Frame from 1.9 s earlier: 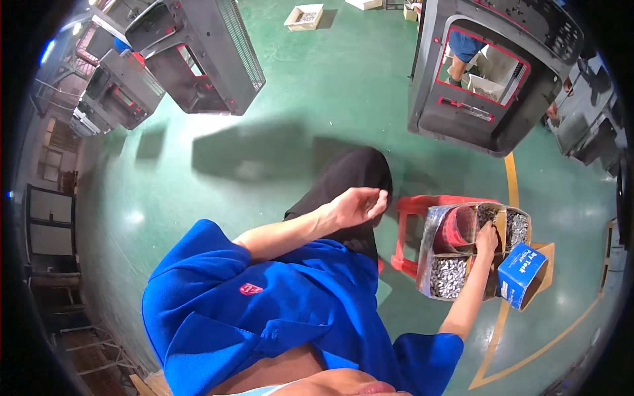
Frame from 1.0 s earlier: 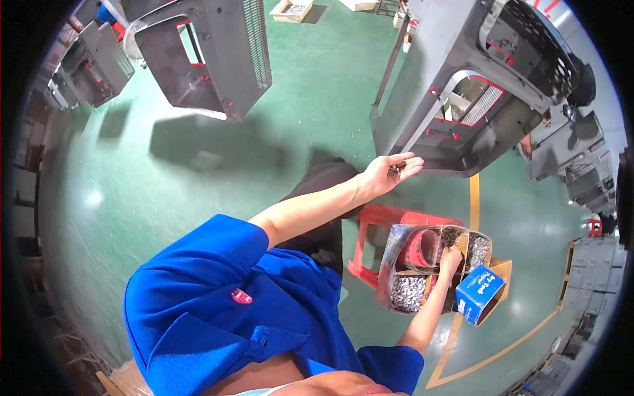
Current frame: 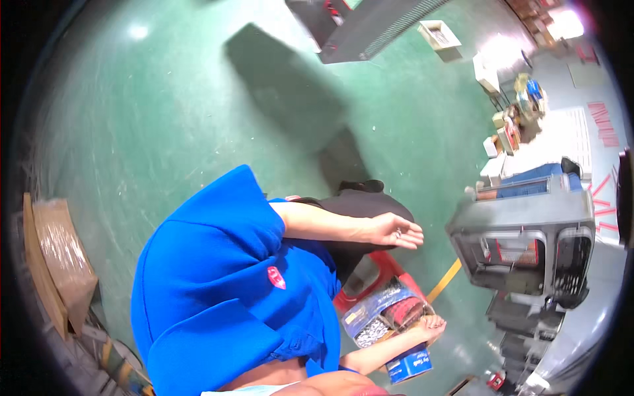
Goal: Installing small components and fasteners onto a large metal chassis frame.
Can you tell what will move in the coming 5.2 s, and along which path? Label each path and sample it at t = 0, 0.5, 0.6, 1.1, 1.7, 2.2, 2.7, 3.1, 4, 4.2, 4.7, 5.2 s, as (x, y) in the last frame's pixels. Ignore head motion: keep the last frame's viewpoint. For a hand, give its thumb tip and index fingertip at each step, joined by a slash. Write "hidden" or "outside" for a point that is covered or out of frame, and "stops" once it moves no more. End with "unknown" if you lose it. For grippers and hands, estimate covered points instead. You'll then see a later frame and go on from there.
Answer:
handful of small metal fasteners: (398, 234) (408, 237) (402, 243) (393, 244) (389, 231) (386, 220) (386, 218) (385, 211) (378, 214) (381, 216) (390, 219) (389, 216)
left hand: (411, 223)/(420, 231) (418, 230)/(415, 236) (415, 232)/(412, 236) (405, 241)/(406, 247) (406, 220)/(394, 226) (402, 209)/(383, 217) (401, 209)/(387, 219) (398, 201)/(385, 210) (389, 198)/(377, 207) (396, 203)/(380, 212) (403, 208)/(388, 215) (406, 203)/(393, 213)
right hand: (446, 320)/(439, 325) (423, 233)/(415, 235) (419, 233)/(411, 234) (411, 233)/(405, 235) (403, 242)/(401, 242) (379, 223)/(383, 222) (376, 192)/(380, 194) (352, 185)/(360, 190) (361, 188)/(366, 182) (363, 188)/(368, 182) (395, 203)/(402, 206) (364, 192)/(368, 188)

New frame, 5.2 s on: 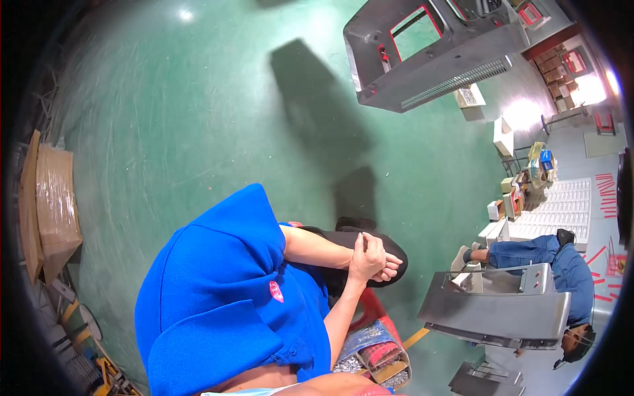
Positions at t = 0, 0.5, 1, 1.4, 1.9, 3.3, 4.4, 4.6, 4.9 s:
left hand: (403, 255)/(389, 262) (403, 254)/(390, 263) (395, 253)/(384, 260) (395, 255)/(379, 260) (394, 252)/(377, 256) (390, 246)/(378, 252) (399, 257)/(381, 257) stops
right hand: (368, 239)/(372, 236) (363, 236)/(366, 234) (371, 236)/(377, 236) (366, 236)/(370, 237) (364, 235)/(370, 233) (386, 265)/(395, 262) (378, 355)/(382, 358) stops

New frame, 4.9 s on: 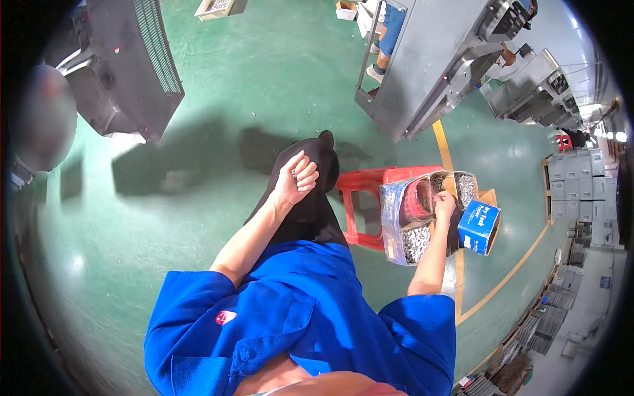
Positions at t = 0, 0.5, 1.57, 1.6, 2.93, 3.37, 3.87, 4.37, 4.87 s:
handful of small metal fasteners: (298, 175) (298, 175) (306, 172) (306, 172) (307, 172) (310, 172) (303, 173) (302, 178) (309, 168)
gray metal chassis with red trim: (436, 64) (436, 64) (436, 64) (436, 64) (436, 64) (436, 64) (436, 64) (436, 64) (386, 49)
left hand: (302, 152)/(293, 173) (302, 152)/(294, 173) (310, 148)/(302, 170) (310, 148)/(302, 170) (311, 148)/(305, 168) (313, 147)/(307, 167) (308, 151)/(307, 168) (312, 158)/(321, 156) (320, 150)/(336, 140)
right hand: (435, 196)/(438, 195) (436, 197)/(437, 194) (445, 190)/(444, 192) (445, 190)/(445, 191) (389, 183)/(389, 182) (395, 187)/(394, 186) (440, 193)/(439, 192) stops

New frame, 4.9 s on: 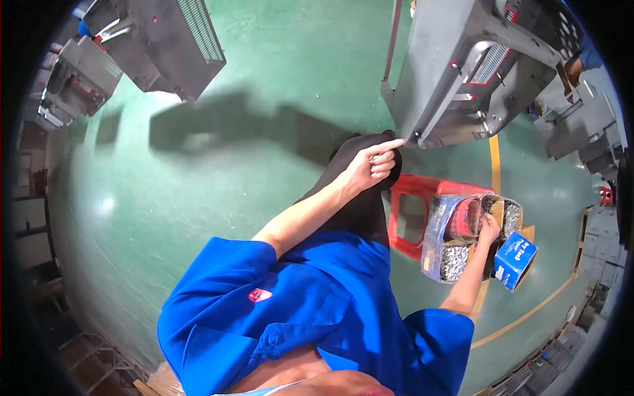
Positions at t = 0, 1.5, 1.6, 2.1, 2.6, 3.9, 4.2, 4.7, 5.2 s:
handful of small metal fasteners: (373, 162) hidden hidden hidden hidden (407, 205) (402, 207) stops
gray metal chassis with red trim: (471, 69) (433, 45) (436, 48) (429, 47) (415, 35) (286, 10) stops
left hand: (388, 147)/(403, 142) (395, 119)/(403, 109) (397, 121)/(405, 107) (378, 138)/(386, 113) (358, 132)/(366, 107) (419, 193)/(417, 204) (416, 200)/(412, 209) stops

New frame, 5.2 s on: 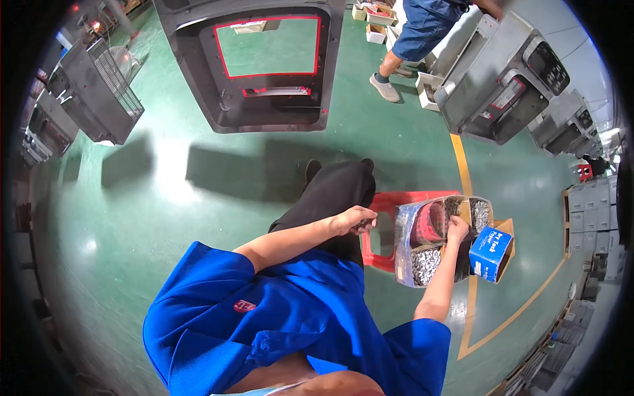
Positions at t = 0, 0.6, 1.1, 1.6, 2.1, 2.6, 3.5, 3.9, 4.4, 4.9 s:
gray metal chassis with red trim: (500, 84) (500, 84) (500, 84) (500, 84) (500, 84) (478, 79) (491, 95) (486, 95) (466, 92) (449, 84)
small metal fastener: hidden hidden (453, 213) (498, 114) (509, 30) (502, 18) (544, 114) (539, 104) (524, 96) (509, 86)
right hand: (449, 220)/(451, 216) (450, 218)/(453, 214) (454, 215)/(455, 212) (503, 118)/(504, 115) (511, 30)/(516, 31) (502, 16)/(508, 18) (544, 116)/(549, 116) (540, 102)/(545, 106) (526, 90)/(531, 92) (511, 80)/(515, 82)

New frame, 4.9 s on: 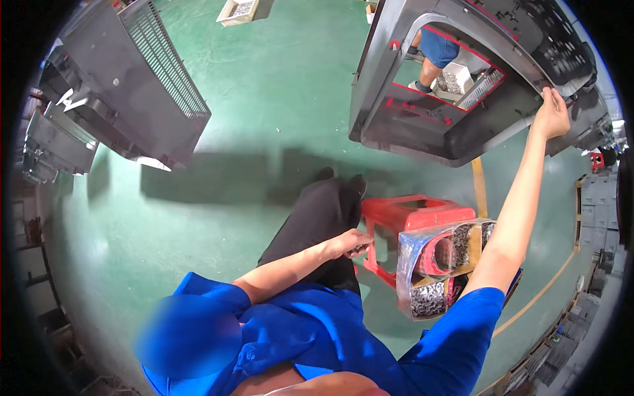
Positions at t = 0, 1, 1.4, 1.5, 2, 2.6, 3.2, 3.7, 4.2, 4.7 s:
handful of small metal fasteners: (358, 248) (356, 244) (356, 243) (357, 243) (360, 238) (365, 237) (373, 239) (371, 238) (356, 237) (348, 228)
gray metal chassis with red trim: (464, 77) (406, 61) stops
left hand: (373, 239)/(366, 249) (368, 232)/(370, 241) (369, 223)/(369, 241) (369, 223)/(369, 242) (371, 222)/(369, 240) (372, 220)/(374, 233) (379, 222)/(384, 230) (373, 223)/(391, 224) (363, 218)/(377, 217) (348, 210)/(367, 203)
right hand: (545, 85)/(550, 88) (386, 215)/(388, 215) (367, 240)/(375, 235) (367, 239)/(374, 237) (448, 186)/(449, 182) (369, 235)/(373, 228) (369, 245)/(373, 237) (377, 248)/(385, 240) (359, 244)/(362, 234) (365, 229)/(369, 218)

